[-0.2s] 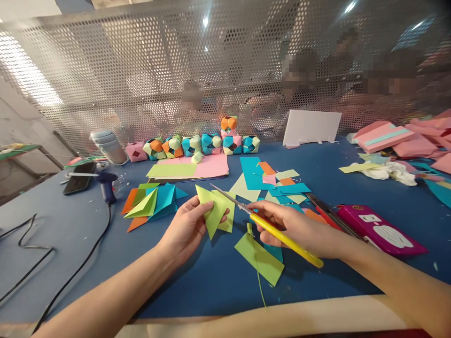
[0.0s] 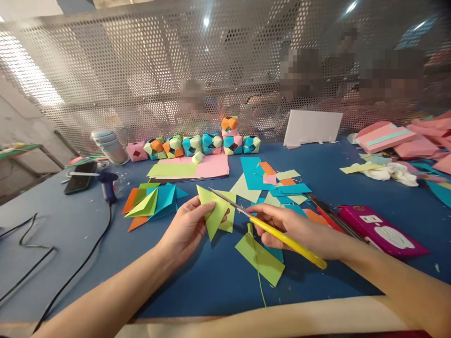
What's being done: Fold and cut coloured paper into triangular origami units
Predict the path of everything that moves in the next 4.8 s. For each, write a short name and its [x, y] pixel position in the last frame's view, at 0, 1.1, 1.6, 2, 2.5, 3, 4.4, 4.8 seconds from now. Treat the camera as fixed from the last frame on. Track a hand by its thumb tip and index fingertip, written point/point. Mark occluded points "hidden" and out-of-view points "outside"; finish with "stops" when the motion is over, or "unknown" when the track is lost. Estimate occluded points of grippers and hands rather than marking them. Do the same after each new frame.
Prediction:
yellow-handled scissors: [265, 225] [264, 218] [260, 216] [264, 217] [273, 212] [275, 212] [286, 229] [286, 229]
folded green paper triangle: [211, 209] [207, 211] [203, 221] [172, 218] [136, 210] stops
light green paper square: [228, 212] [228, 212] [228, 212] [228, 212] [227, 212] [222, 209] [247, 185] [253, 200]
left hand: [216, 203]/[219, 199] [207, 195]/[214, 199] [201, 204]/[205, 194] [183, 208]/[188, 198] [218, 207]/[213, 199] [216, 198]/[213, 189] [238, 200]/[238, 192] [233, 207]/[234, 204]
right hand: [252, 238]/[242, 220] [253, 229]/[245, 211] [251, 224]/[251, 208] [256, 225]/[258, 207] [277, 212]/[277, 207] [271, 203]/[267, 199] [255, 200]/[264, 207] [266, 190]/[268, 196]

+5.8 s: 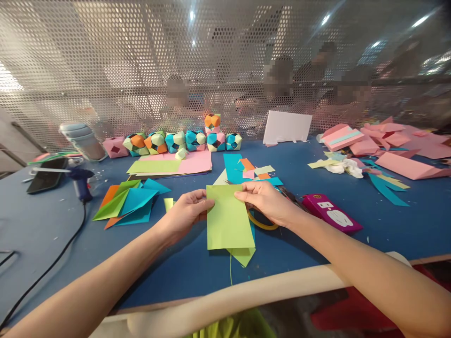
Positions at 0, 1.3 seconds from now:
light green paper square: [228, 217] [219, 193]
left hand: [221, 200]/[222, 199] [201, 183]/[210, 186]
right hand: [232, 196]/[236, 200] [235, 190]/[240, 190]

